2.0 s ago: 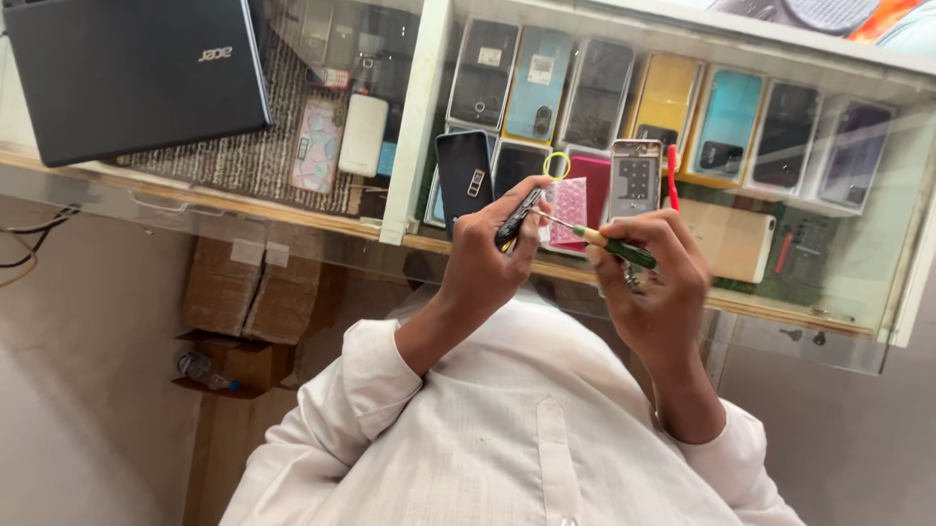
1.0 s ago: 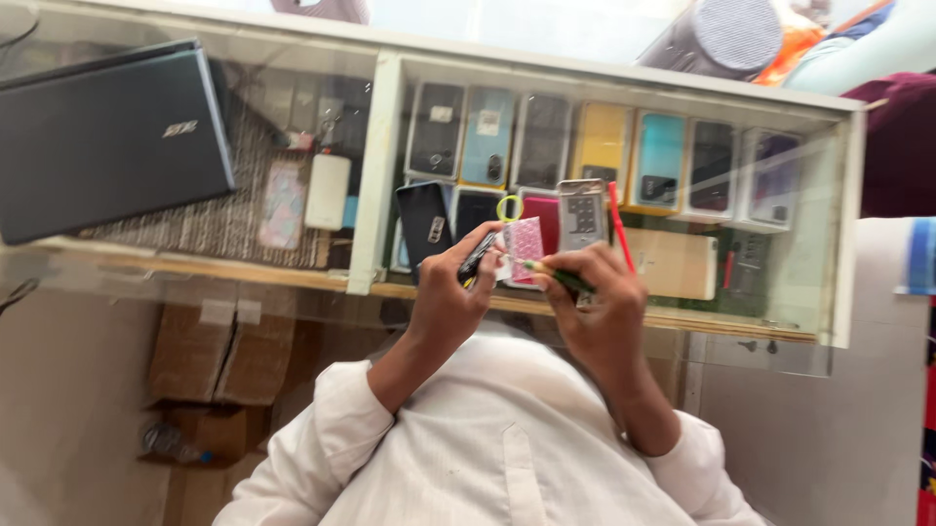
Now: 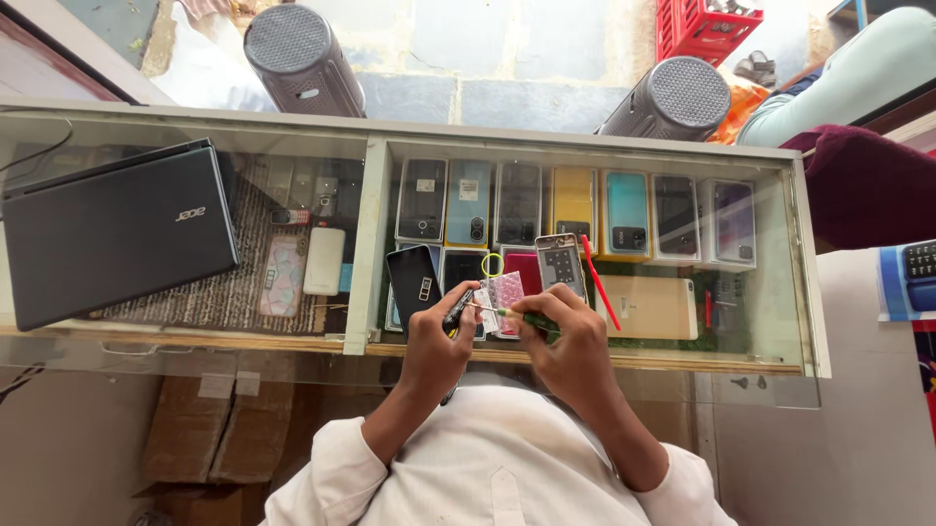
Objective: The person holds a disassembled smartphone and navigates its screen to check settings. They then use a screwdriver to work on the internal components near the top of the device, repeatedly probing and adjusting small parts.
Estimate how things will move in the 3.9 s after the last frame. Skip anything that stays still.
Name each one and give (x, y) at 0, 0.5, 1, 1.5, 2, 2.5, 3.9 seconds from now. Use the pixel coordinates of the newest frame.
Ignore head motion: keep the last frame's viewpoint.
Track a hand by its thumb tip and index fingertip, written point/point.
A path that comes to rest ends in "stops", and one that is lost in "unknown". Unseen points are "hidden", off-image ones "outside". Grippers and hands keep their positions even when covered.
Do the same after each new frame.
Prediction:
disassembled smartphone with exposed battery: (452, 324) (451, 326) (456, 332) (456, 338) (430, 356) (436, 381) (467, 373)
green-handled screwdriver: (519, 317) (516, 318) (519, 321) (517, 319) (592, 310) (573, 304) (586, 298)
left hand: (471, 305)/(476, 282) (468, 304)/(473, 282) (472, 309)/(477, 287) (472, 310)/(479, 290) (400, 295)/(440, 282) (389, 309)/(451, 304) (425, 303)/(486, 294)
right hand: (513, 314)/(520, 308) (510, 314)/(516, 310) (509, 319)/(514, 311) (517, 325)/(516, 306) (583, 315)/(588, 301) (556, 302)/(560, 300) (564, 297)/(560, 305)

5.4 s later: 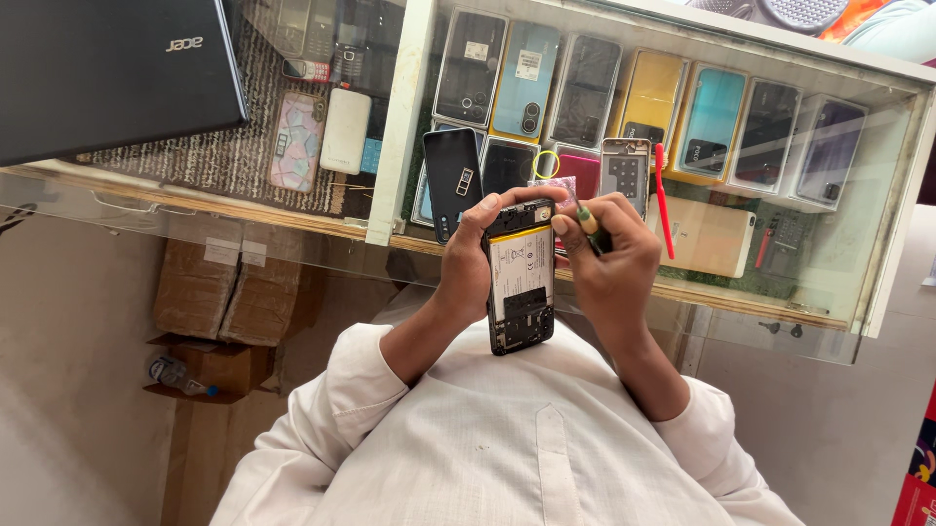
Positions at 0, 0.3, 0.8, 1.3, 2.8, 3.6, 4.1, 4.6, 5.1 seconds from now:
left hand: (491, 197)/(558, 193) (496, 196)/(558, 195) (487, 186)/(555, 191) (487, 186)/(556, 190) (494, 181)/(563, 188) (502, 189)/(571, 194) (497, 186)/(560, 193) (503, 185)/(565, 190) (504, 180)/(570, 185)

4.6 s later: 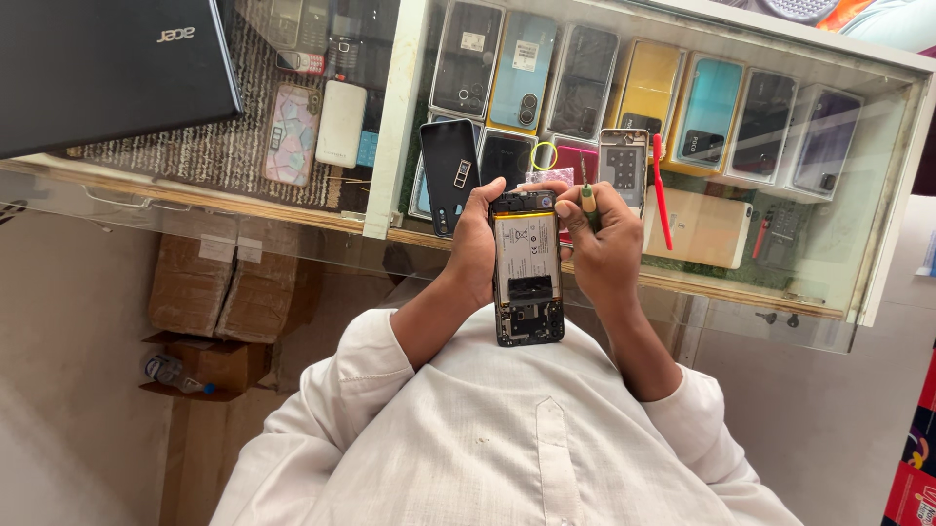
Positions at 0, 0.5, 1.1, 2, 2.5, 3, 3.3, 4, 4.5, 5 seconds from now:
disassembled smartphone with exposed battery: (526, 269) (528, 264) (531, 267) (533, 269) (534, 267) (531, 264) (532, 263) (516, 247) stops
green-handled screwdriver: (589, 203) (595, 207) (583, 199) (589, 201) (598, 207) (597, 204) (599, 202) (619, 225) (602, 216) (599, 210)
left hand: (499, 179)/(560, 182) (500, 173)/(566, 177) (501, 177)/(563, 180) (507, 189)/(566, 188) (513, 192)/(567, 189) (506, 175)/(569, 181) (505, 173)/(572, 179) (487, 165)/(550, 163) (491, 169)/(550, 167) (499, 172)/(552, 168)
right hand: (558, 201)/(559, 206) (563, 207)/(560, 202) (563, 202)/(565, 203) (572, 205)/(565, 211) (569, 210)/(572, 204) (573, 205)/(571, 205) (574, 203)/(570, 204) (613, 229)/(623, 211) (599, 225)/(605, 206) (602, 219)/(603, 204)

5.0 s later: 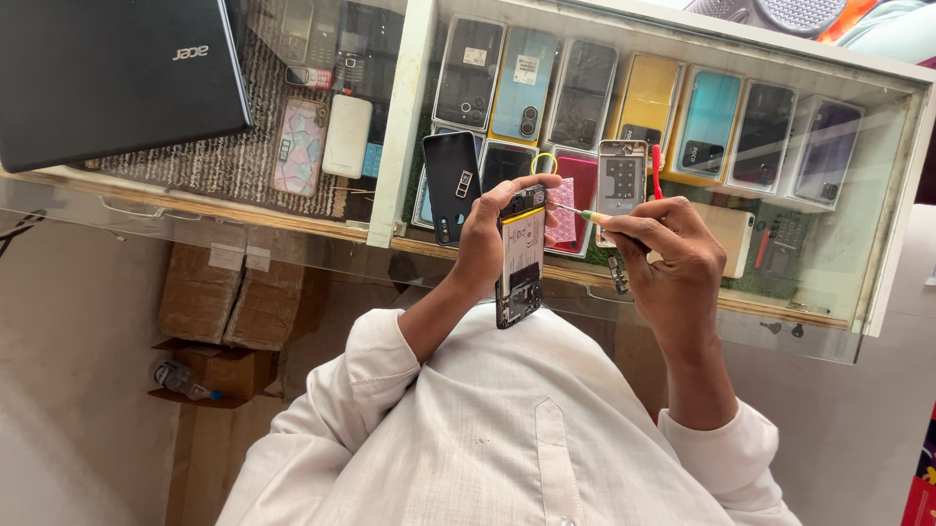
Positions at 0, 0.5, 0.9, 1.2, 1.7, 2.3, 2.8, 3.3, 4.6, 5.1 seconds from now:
green-handled screwdriver: (603, 221) (598, 222) (597, 220) (597, 221) (593, 224) (592, 214) (595, 210) (589, 205) (587, 210) (587, 221)
left hand: (504, 184)/(557, 180) (510, 185)/(560, 188) (503, 188)/(553, 193) (507, 192)/(552, 198) (507, 190)/(548, 198) (510, 182)/(546, 191) (513, 180)/(549, 188) (515, 176)/(549, 187) (515, 182)/(546, 192) (510, 188)/(548, 197)
right hand: (606, 230)/(606, 215) (593, 224)/(613, 219) (585, 223)/(605, 214) (590, 221)/(606, 215) (583, 228)/(600, 217) (581, 209)/(600, 216) (581, 207)/(599, 208) (586, 200)/(596, 201) (582, 205)/(589, 204) (579, 223)/(592, 214)

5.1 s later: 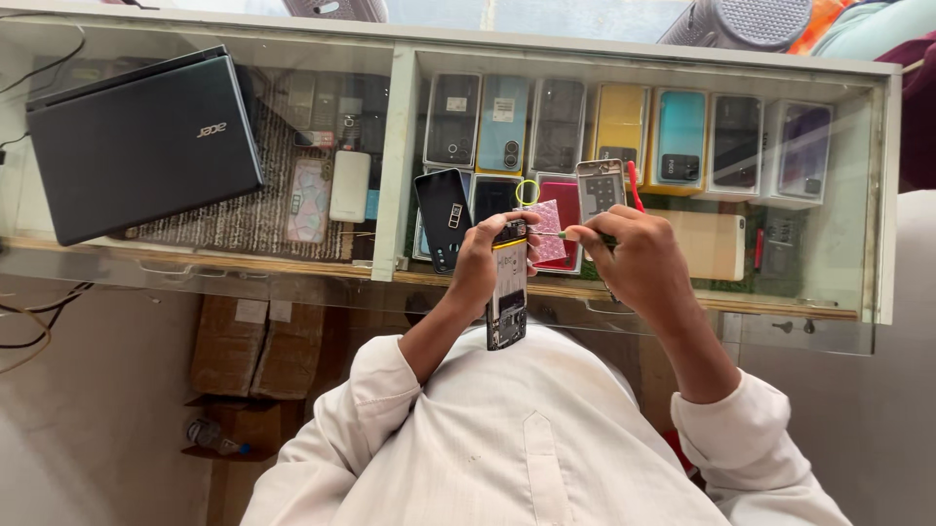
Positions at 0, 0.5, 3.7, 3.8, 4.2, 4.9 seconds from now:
green-handled screwdriver: (573, 237) (596, 226) hidden (820, 497) (596, 241) (577, 249)
left hand: (497, 214)/(536, 219) (473, 211)/(528, 208) (470, 213)/(531, 207) (472, 213)/(532, 207) (463, 210)/(520, 202) (475, 218)/(527, 208)
right hand: (565, 239)/(577, 229) (605, 225)/(600, 200) unknown

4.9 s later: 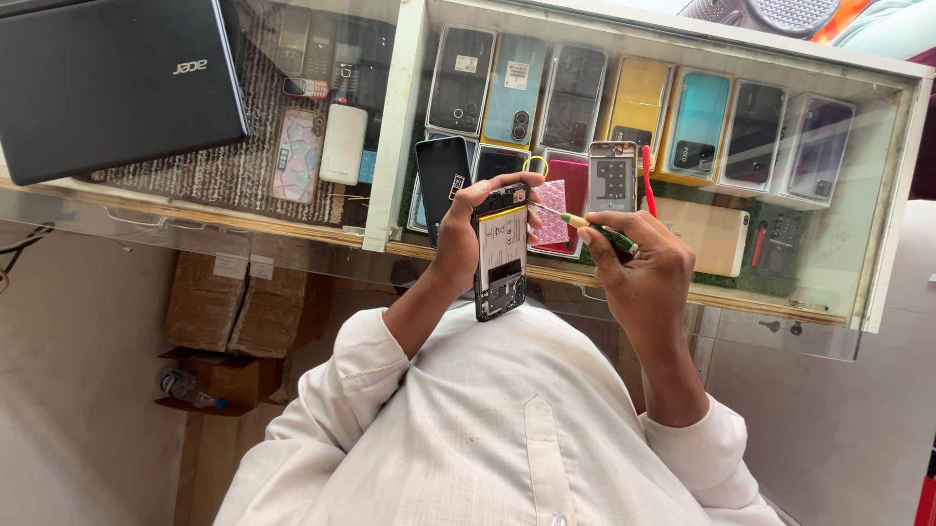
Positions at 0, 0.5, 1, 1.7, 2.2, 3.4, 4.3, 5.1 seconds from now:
green-handled screwdriver: (588, 226) (582, 224) (581, 224) (572, 219) (570, 218) (577, 210) (580, 205) (591, 189)
left hand: (481, 184)/(537, 178) (482, 185)/(537, 178) (493, 194)/(540, 187) (492, 193)/(536, 192) (486, 189)/(534, 191) (490, 180)/(549, 192) stops
right hand: (582, 228)/(592, 215) (588, 223)/(590, 221) (576, 230)/(579, 214) (562, 223)/(573, 214) (566, 229)/(564, 217) (564, 229)/(554, 209) (564, 217)/(579, 198) (564, 205)/(592, 191)

